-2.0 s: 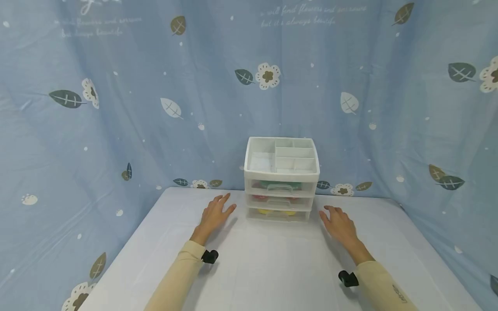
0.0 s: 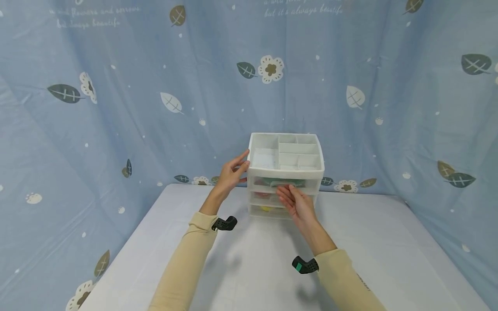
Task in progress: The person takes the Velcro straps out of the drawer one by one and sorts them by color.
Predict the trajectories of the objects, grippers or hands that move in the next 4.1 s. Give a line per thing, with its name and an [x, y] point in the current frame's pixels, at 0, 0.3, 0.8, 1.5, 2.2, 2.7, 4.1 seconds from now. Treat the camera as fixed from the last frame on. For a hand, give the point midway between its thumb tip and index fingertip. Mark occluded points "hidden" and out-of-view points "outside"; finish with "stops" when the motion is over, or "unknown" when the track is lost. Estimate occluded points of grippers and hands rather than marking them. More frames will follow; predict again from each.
clear plastic drawer: [285, 181] [285, 182] [285, 183] [285, 188] [285, 193] [285, 196] [284, 197]
right hand: [287, 186] [287, 186] [287, 187] [288, 195] [288, 205] [288, 207] [281, 188]

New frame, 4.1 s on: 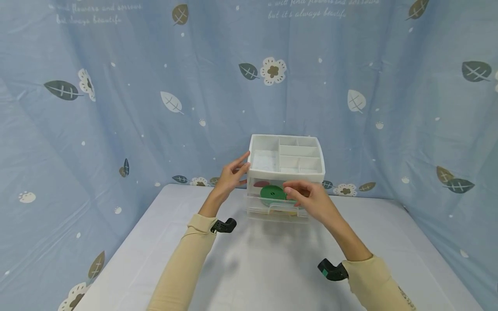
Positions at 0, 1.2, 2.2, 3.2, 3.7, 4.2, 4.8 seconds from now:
green Velcro strap roll: hidden [296, 193] [296, 192] [297, 193] [299, 194] [302, 192] [316, 189]
right hand: [283, 190] [285, 195] [285, 196] [285, 196] [287, 195] [291, 193] [305, 188]

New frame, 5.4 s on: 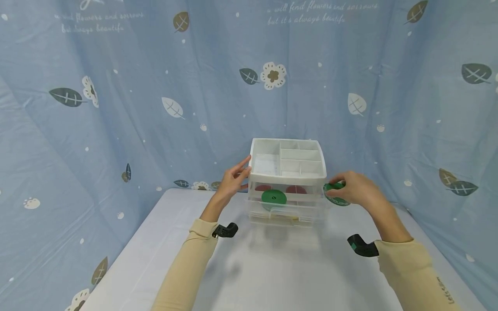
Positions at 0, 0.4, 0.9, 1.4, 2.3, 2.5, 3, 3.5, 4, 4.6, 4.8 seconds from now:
green Velcro strap roll: [337, 194] [348, 201] [348, 214] [338, 219] [332, 214] stops
right hand: [328, 191] [340, 198] [341, 209] [333, 217] [329, 212] stops

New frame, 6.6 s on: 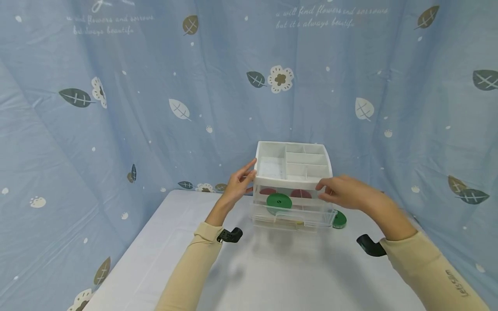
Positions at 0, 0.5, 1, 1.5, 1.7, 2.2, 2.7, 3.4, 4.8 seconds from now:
green Velcro strap roll: [279, 204] [279, 204] [279, 204] [277, 203] [277, 202] [276, 202] [276, 202] [278, 201] [297, 197]
right hand: [318, 198] [297, 205] [285, 205] [268, 203] [267, 204] [267, 204] [266, 203] [268, 202] [286, 195]

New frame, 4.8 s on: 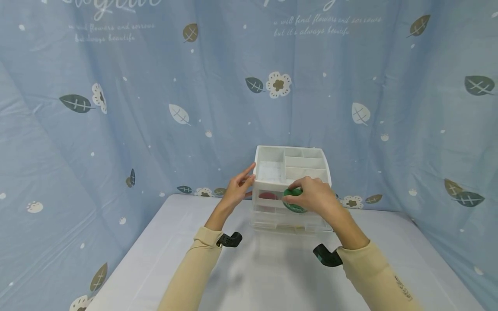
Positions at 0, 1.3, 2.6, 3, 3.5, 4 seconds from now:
green Velcro strap roll: [296, 200] [356, 216] [357, 223] stops
right hand: [285, 197] [347, 211] [354, 221] stops

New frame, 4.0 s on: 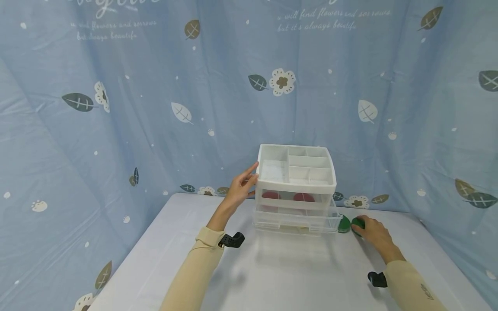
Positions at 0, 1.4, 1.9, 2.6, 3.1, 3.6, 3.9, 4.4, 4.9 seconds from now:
clear plastic drawer: [296, 214] [296, 214] [296, 214] [296, 214] [298, 214] [297, 214] [297, 214] [296, 209] [296, 204]
right hand: [358, 225] [344, 211] [311, 229] [295, 230] [297, 226] [298, 225] [297, 225] [295, 219] [293, 208]

